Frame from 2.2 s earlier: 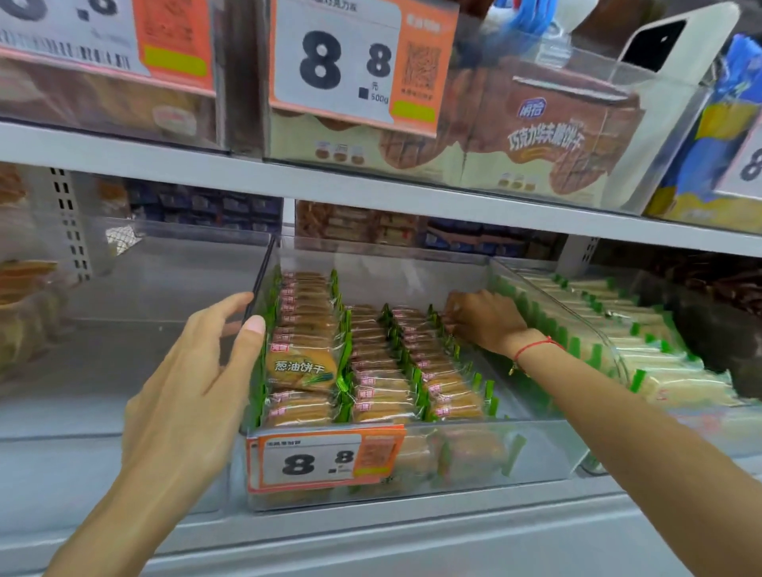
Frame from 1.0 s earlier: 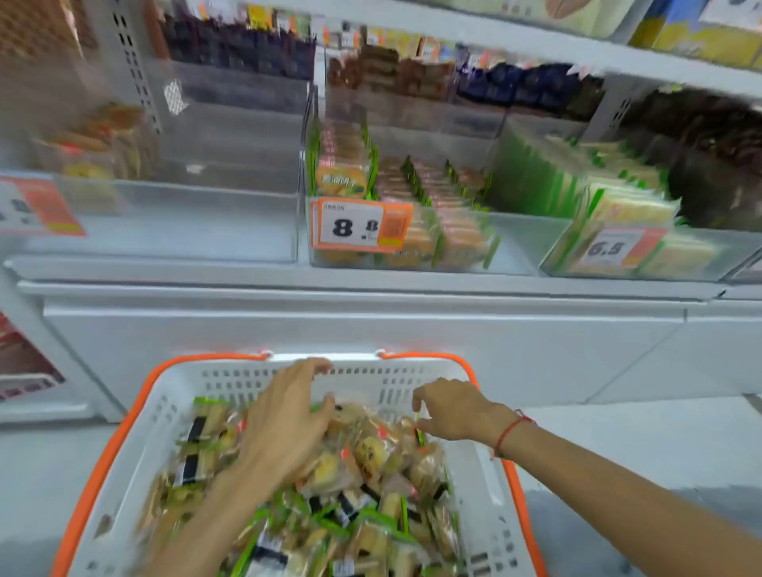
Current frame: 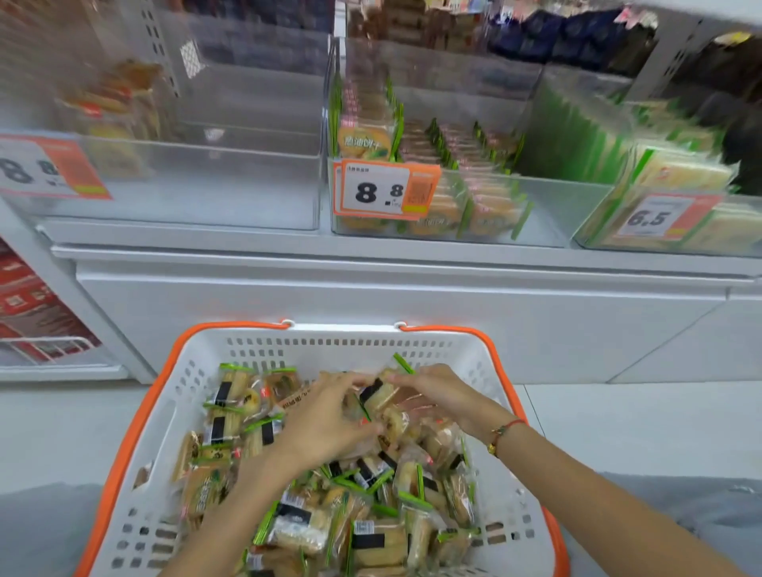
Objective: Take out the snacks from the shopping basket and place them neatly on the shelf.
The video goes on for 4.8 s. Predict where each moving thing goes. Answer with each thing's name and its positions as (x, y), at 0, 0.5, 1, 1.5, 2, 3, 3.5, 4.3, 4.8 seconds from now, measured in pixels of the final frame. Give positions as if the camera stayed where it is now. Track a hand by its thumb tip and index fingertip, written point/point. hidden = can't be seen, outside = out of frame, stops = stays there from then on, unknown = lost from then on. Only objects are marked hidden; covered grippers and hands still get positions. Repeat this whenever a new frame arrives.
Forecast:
green-edged biscuit packet: (380, 391) (376, 311) (418, 203) (523, 97) (500, 138) (501, 144) stops
green-edged biscuit packet: hidden hidden hidden hidden hidden hidden hidden (268, 430) (352, 337)
left hand: (385, 422)/(377, 376) (377, 334)/(382, 319) (395, 217)/(396, 190) (352, 71)/(325, 23) (363, 67)/(334, 69) (350, 99)/(335, 70) (308, 395)/(304, 374) (298, 441)/(260, 456) (348, 348)/(360, 322)
right hand: (381, 378)/(387, 394) (404, 282)/(399, 283) (403, 224)/(411, 187) (518, 112)/(520, 65) (503, 152)/(491, 140) (491, 148)/(479, 134) (385, 407)/(378, 402) (373, 432)/(358, 424) (358, 325)/(358, 322)

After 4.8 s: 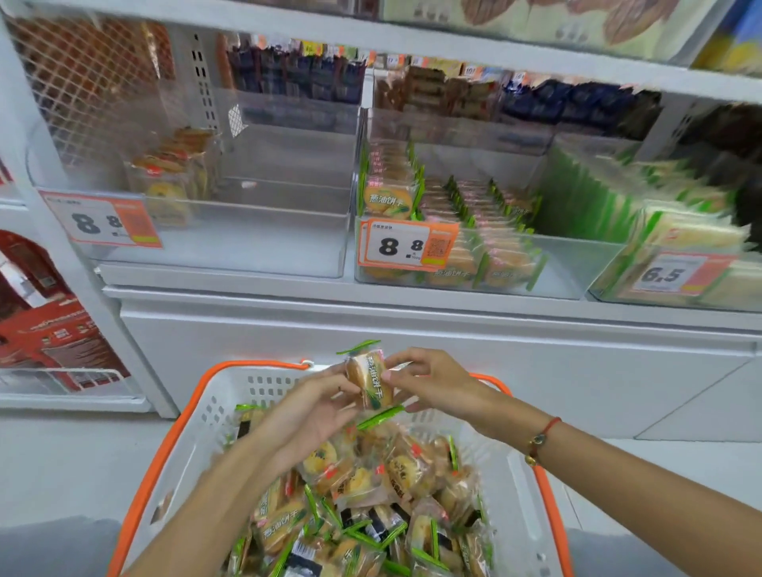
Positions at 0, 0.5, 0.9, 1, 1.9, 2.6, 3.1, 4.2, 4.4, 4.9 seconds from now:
green-edged biscuit packet: (371, 382) (420, 318) (500, 191) (521, 162) (515, 197) (520, 205) stops
green-edged biscuit packet: (305, 559) (305, 559) (305, 559) (305, 559) (305, 559) (305, 559) (305, 559) (320, 526) (338, 477) (344, 370)
left hand: (368, 394)/(379, 368) (422, 337)/(418, 313) (360, 168)/(342, 134) (373, 167)/(356, 134) (372, 182)/(374, 148) (385, 190)/(377, 155) (292, 448)/(299, 430) (296, 497)/(300, 481) (314, 495)/(345, 454) (343, 363)/(355, 360)
right hand: (378, 371)/(377, 368) (425, 319)/(429, 306) (505, 190)/(507, 174) (522, 157)/(526, 145) (513, 204)/(510, 202) (466, 239)/(458, 217) (364, 471)/(363, 442) (337, 531)/(345, 522) (355, 472)/(360, 463) (364, 343)/(356, 362)

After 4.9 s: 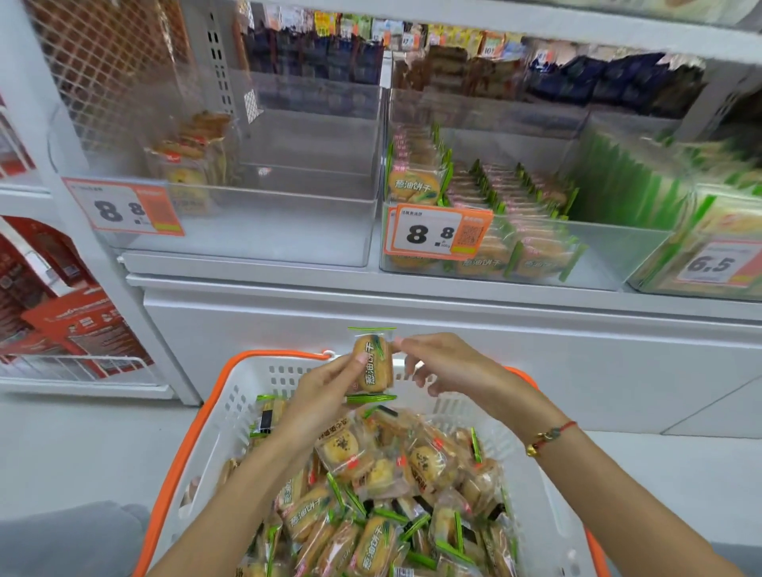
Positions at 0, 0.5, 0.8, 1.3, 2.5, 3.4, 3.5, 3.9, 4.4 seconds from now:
green-edged biscuit packet: (373, 363) (408, 290) (473, 198) (571, 162) hidden (550, 195) stops
green-edged biscuit packet: hidden hidden hidden hidden hidden (265, 453) (266, 456) (264, 458) (371, 397)
left hand: (370, 355)/(381, 352) (393, 302)/(389, 285) (453, 205)/(455, 184) (397, 138)/(392, 114) (401, 151)/(393, 112) (267, 511)/(275, 442) (275, 487)/(279, 456) (282, 447)/(256, 437) (362, 381)/(370, 389)
right hand: (392, 334)/(383, 354) (407, 302)/(412, 289) (470, 225)/(465, 183) (568, 167)/(582, 150) (537, 198)/(533, 190) (330, 471)/(311, 447) (327, 468)/(320, 459) (334, 481)/(332, 472) (383, 375)/(366, 378)

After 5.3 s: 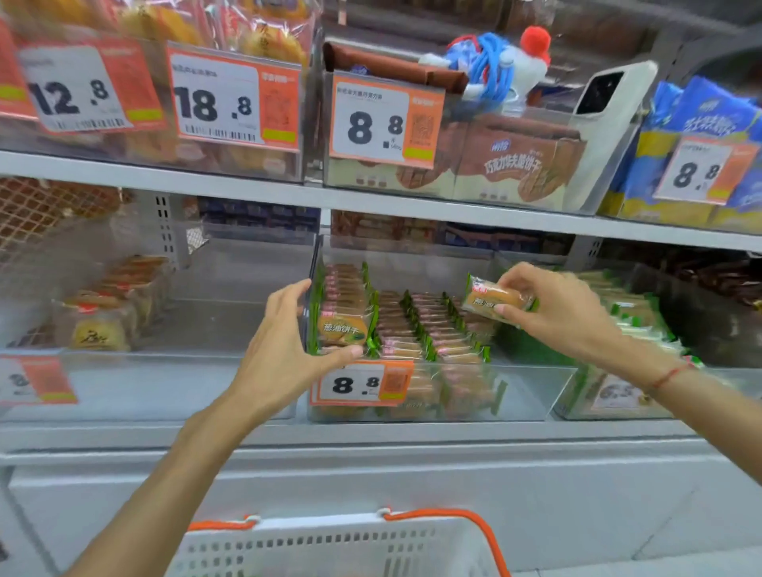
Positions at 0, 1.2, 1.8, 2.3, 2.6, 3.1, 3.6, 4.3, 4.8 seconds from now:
green-edged biscuit packet: (494, 300) (485, 324) (478, 333) (478, 333) (478, 333) (478, 333) (478, 333) hidden hidden
green-edged biscuit packet: outside outside outside outside outside outside (352, 491) (478, 299) (490, 333)
left hand: (363, 349)/(312, 276) (364, 361)/(309, 279) (211, 546)/(221, 512) outside outside outside (333, 504)/(342, 493) (340, 321)/(299, 274) (357, 354)/(311, 279)
right hand: (495, 308)/(496, 289) (485, 326)/(477, 316) (332, 547)/(319, 524) outside outside outside (378, 466)/(363, 496) (480, 300)/(470, 287) (486, 331)/(474, 320)

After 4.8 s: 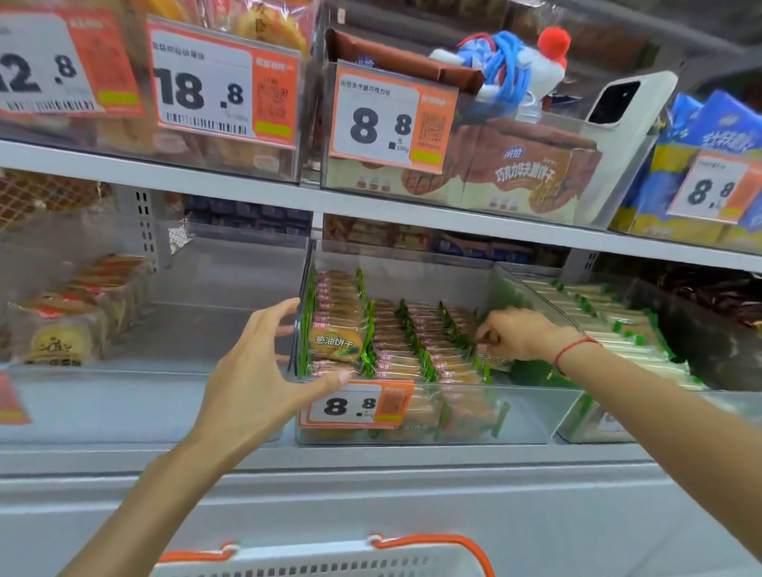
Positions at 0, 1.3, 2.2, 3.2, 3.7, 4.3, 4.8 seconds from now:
green-edged biscuit packet: hidden hidden outside (480, 329) (497, 358) (490, 356) (489, 359)
left hand: (352, 376)/(303, 289) outside/(270, 524) outside (339, 342)/(297, 281) (351, 380)/(311, 288) (355, 382)/(313, 288) (347, 384)/(305, 314)
right hand: (485, 347)/(472, 334) outside outside (473, 331)/(476, 317) (492, 362)/(488, 347) (493, 370)/(485, 354) (469, 416)/(454, 404)

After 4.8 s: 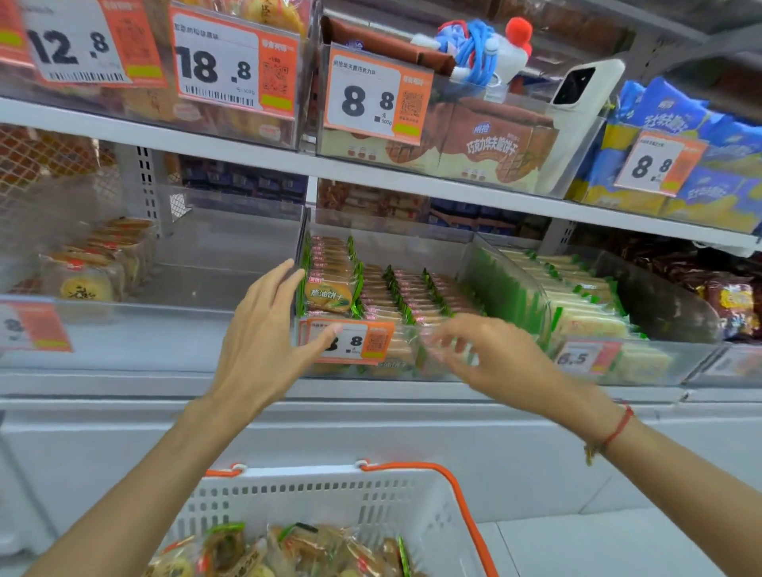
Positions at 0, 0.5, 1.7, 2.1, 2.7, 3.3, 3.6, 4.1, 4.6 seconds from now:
green-edged biscuit packet: hidden hidden hidden (309, 560) (332, 453) (468, 273) (473, 317) (473, 324) hidden
left hand: (337, 325)/(301, 267) outside/(288, 523) outside (302, 544)/(311, 555) (321, 484)/(322, 471) (308, 283)/(290, 260) (346, 323)/(292, 252) (346, 333)/(302, 257) (342, 356)/(321, 286)
right hand: (438, 352)/(426, 344) outside outside (334, 535)/(331, 519) (334, 458)/(330, 440) (469, 281)/(465, 264) (479, 318)/(466, 307) (472, 328)/(464, 318) (450, 326)/(440, 322)

